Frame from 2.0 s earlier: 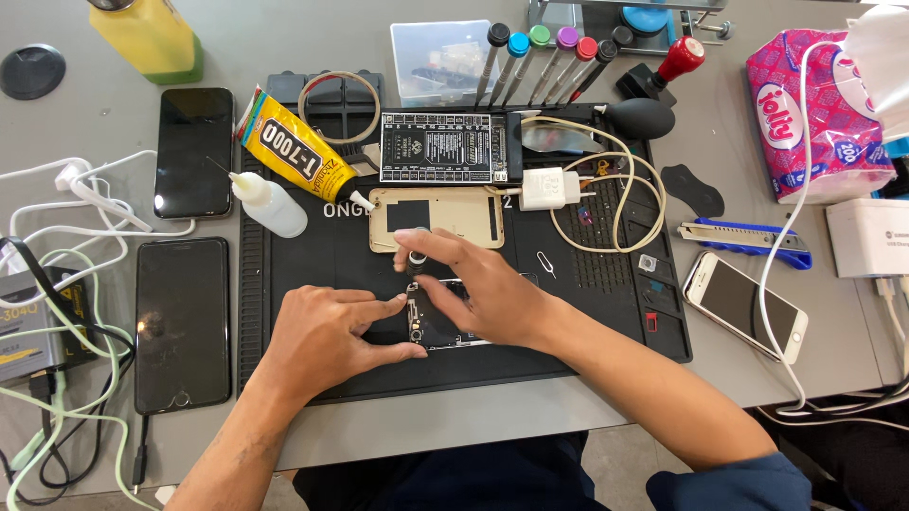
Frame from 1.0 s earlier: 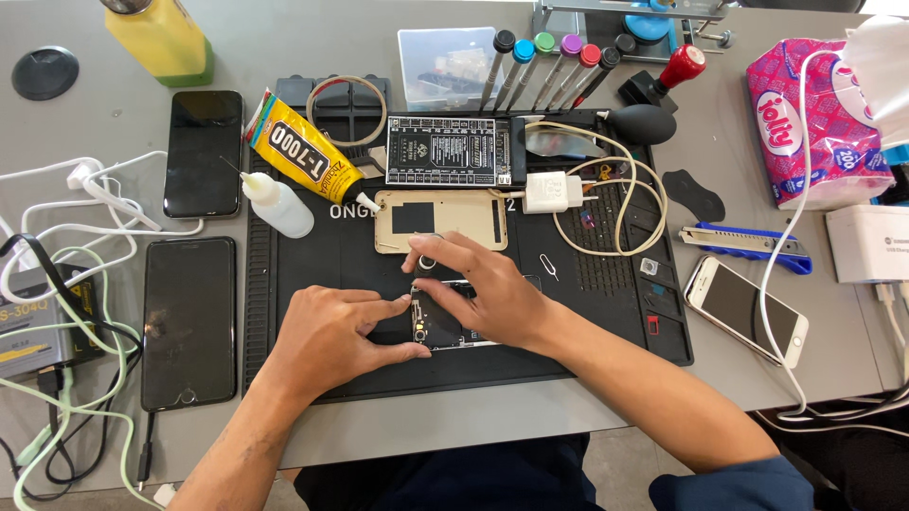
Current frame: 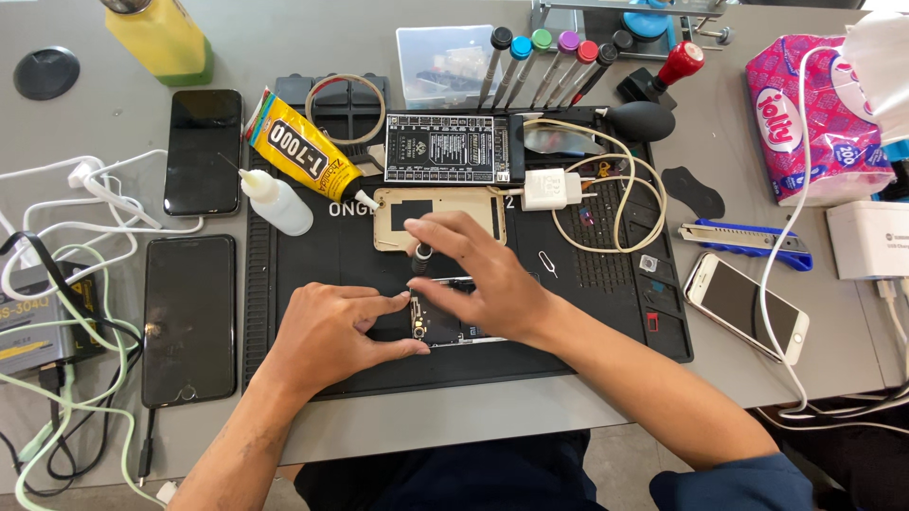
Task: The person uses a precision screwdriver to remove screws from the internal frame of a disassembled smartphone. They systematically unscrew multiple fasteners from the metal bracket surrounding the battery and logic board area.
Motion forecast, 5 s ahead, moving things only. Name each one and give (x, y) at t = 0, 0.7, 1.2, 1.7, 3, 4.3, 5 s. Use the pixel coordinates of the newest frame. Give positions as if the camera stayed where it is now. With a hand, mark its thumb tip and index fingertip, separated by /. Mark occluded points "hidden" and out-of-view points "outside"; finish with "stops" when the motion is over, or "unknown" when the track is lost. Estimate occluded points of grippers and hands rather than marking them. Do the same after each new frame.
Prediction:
black precision screwdriver with silver rings: (422, 255) (421, 257) (419, 261) (416, 265) (421, 259) (440, 234) (479, 241)
left hand: (416, 340)/(408, 301) (416, 341)/(407, 301) (416, 341)/(407, 301) (414, 341)/(405, 301) (416, 340)/(407, 300) (407, 298)/(396, 279) (380, 271)/(382, 270)
right hand: (414, 282)/(406, 223) (420, 274)/(408, 222) (423, 277)/(402, 231) (422, 285)/(398, 240) (429, 278)/(405, 227) (434, 256)/(451, 181) (469, 270)/(485, 196)

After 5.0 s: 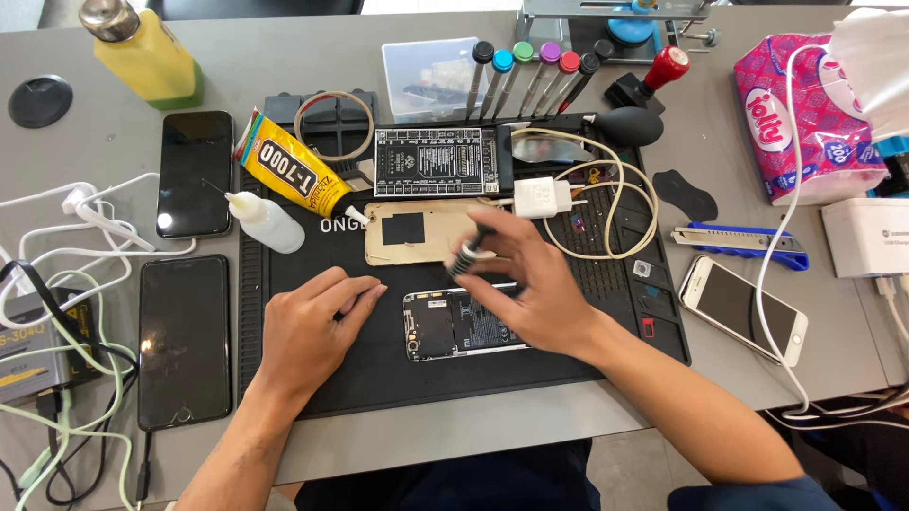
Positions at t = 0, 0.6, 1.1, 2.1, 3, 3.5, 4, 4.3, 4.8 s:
black precision screwdriver with silver rings: (467, 254) (467, 303) (469, 303) (458, 305) (461, 303) (461, 299) (464, 294) (459, 302) (461, 303)
left hand: (372, 286)/(374, 285) (368, 285)/(371, 283) (425, 374)/(415, 285) (423, 366)/(413, 293) (422, 364)/(414, 293) (422, 364)/(414, 293) (423, 364)/(413, 292) (423, 364)/(414, 292) (420, 372)/(404, 264)
right hand: (459, 283)/(471, 210) (463, 321)/(463, 273) (465, 320)/(466, 275) (454, 320)/(442, 291) (458, 325)/(443, 285) (460, 317)/(445, 273) (458, 312)/(452, 269) (470, 310)/(443, 280) (476, 312)/(447, 286)

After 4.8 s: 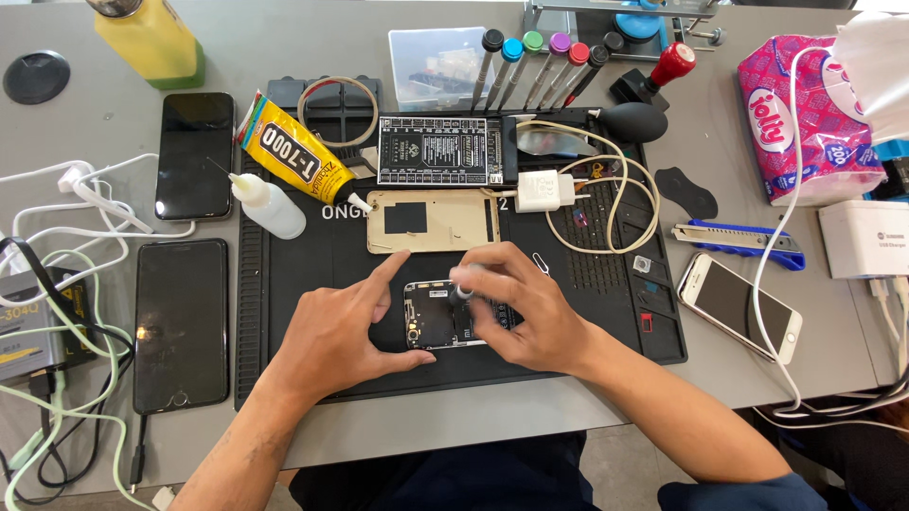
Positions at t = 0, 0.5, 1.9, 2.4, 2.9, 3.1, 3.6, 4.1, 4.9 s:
black precision screwdriver with silver rings: (463, 292) (463, 295) (462, 291) (463, 283) (481, 251) (477, 257) (497, 241) (485, 253) (424, 263)
left hand: (419, 361)/(406, 253) (417, 359)/(412, 268) (421, 356)/(417, 274) (417, 356)/(415, 275) (422, 320)/(421, 291) (421, 314)/(427, 299) (350, 268)/(356, 265) (356, 273)/(368, 273) (414, 347)/(400, 287)
right hand: (478, 301)/(450, 274) (473, 303)/(444, 285) (463, 313)/(442, 268) (457, 314)/(449, 253) (472, 276)/(503, 197) (464, 286)/(502, 204) (483, 266)/(535, 190) (472, 279)/(502, 203) (415, 280)/(415, 229)

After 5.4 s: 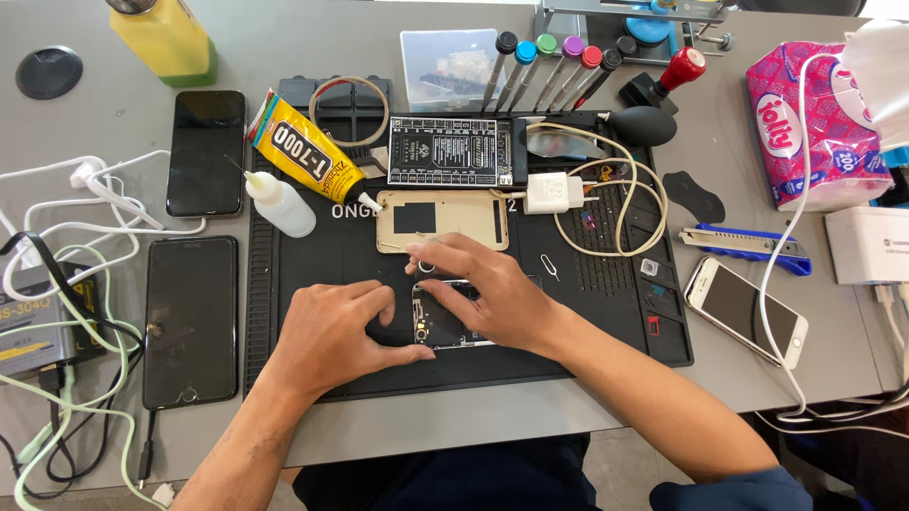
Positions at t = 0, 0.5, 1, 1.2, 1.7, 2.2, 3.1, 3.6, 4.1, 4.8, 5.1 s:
black precision screwdriver with silver rings: (425, 268) (436, 255) (476, 293) (489, 309) (480, 317) (469, 322) (473, 318) stops
left hand: (422, 352)/(380, 327) (423, 349)/(367, 340) (429, 350)/(408, 288) (426, 349)/(418, 285) stops
right hand: (419, 285)/(405, 241) (433, 276)/(428, 218) (467, 314)/(475, 261) (480, 328)/(487, 279) (465, 330)/(470, 293) (465, 339)/(449, 318) (464, 340)/(453, 309) (467, 328)/(466, 289) (469, 326)/(470, 281) (473, 331)/(467, 287) (470, 330)/(465, 293)

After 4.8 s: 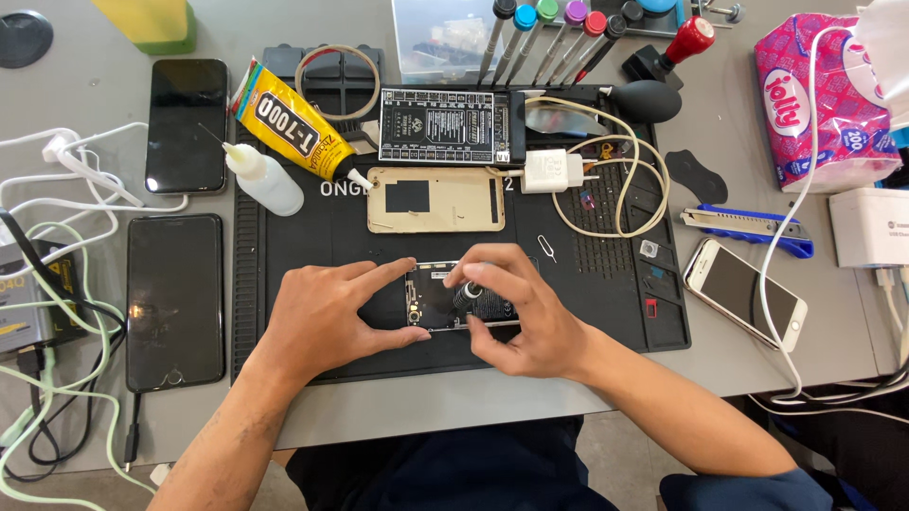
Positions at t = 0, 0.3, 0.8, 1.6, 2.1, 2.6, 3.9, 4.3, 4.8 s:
black precision screwdriver with silver rings: (470, 292) (469, 297) (466, 299) (467, 294) (469, 290) (468, 296) (485, 261) (479, 266) (488, 282)
left hand: (419, 334)/(413, 266) (420, 334)/(412, 266) (422, 333)/(412, 265) (419, 334)/(413, 266) (420, 333)/(412, 264) (420, 330)/(414, 266) (421, 324)/(422, 287) (427, 311)/(432, 304) (355, 256)/(365, 252)
right hand: (467, 313)/(461, 267) (464, 312)/(459, 273) (464, 316)/(454, 275) (474, 306)/(457, 271) (466, 309)/(461, 263) (464, 314)/(457, 274) (477, 285)/(512, 206) (466, 289)/(506, 212) (478, 296)/(501, 240)

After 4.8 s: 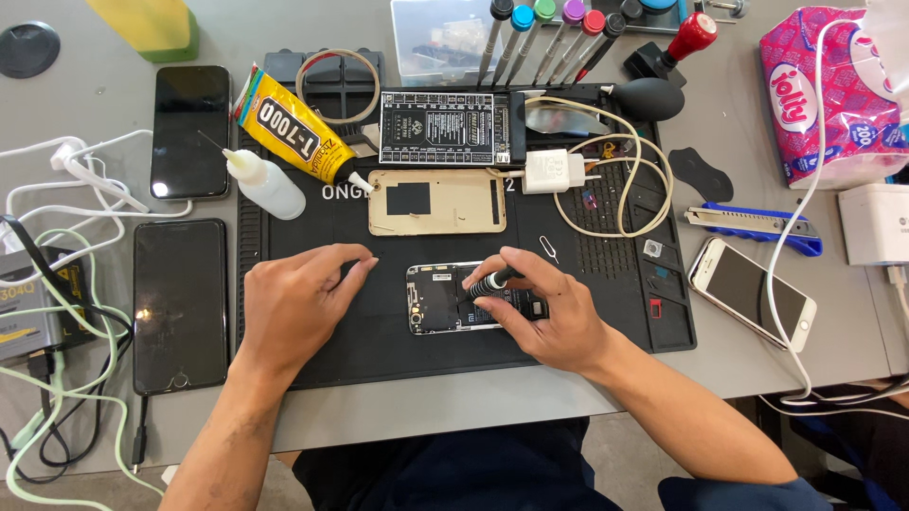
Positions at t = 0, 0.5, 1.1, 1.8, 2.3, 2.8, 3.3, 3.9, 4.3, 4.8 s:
black precision screwdriver with silver rings: (489, 284) (493, 286) (476, 321) (474, 321) (477, 319) (485, 310) (485, 309) (479, 313) (475, 309) (478, 300)
left hand: (356, 259)/(366, 254) (366, 259)/(379, 257) (427, 337)/(421, 265) (428, 338)/(422, 265) (428, 337)/(421, 263) (433, 334)/(419, 266) stops
right hand: (479, 298)/(500, 242) (481, 301)/(499, 249) (474, 330)/(476, 306) (470, 334)/(465, 306) (471, 331)/(466, 304) (472, 321)/(475, 289) (473, 321)/(474, 288) (468, 327)/(455, 304) (465, 325)/(451, 297) (469, 318)/(458, 278)

